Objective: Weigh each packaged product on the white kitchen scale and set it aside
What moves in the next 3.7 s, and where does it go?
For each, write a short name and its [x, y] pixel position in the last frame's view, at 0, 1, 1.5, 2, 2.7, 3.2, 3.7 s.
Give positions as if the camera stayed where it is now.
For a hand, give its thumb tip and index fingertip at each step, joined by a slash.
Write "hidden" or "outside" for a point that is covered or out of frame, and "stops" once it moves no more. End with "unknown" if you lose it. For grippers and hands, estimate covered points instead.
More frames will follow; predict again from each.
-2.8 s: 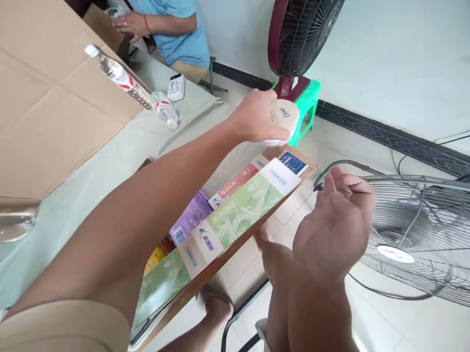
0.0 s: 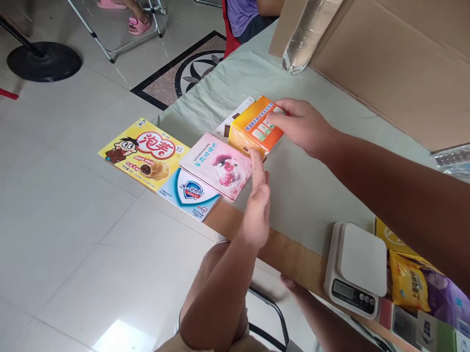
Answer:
orange packaged box: [256, 127] [355, 214] [410, 262] [398, 253] outside outside outside
left hand: [264, 179]/[267, 144] [458, 304]/[432, 291] [404, 270]/[382, 254] [406, 264]/[385, 250] outside outside [379, 217]/[367, 218]

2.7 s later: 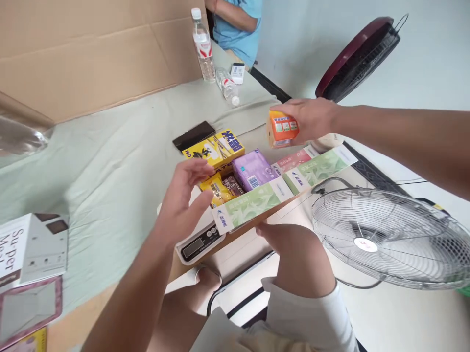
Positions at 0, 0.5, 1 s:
orange packaged box: [283, 127] [272, 148] [253, 173]
left hand: [212, 190]/[206, 166] [227, 163]/[222, 152] [76, 255]/[88, 254]
right hand: [292, 145]/[270, 109] [281, 160]/[258, 141] [211, 172]/[193, 154]

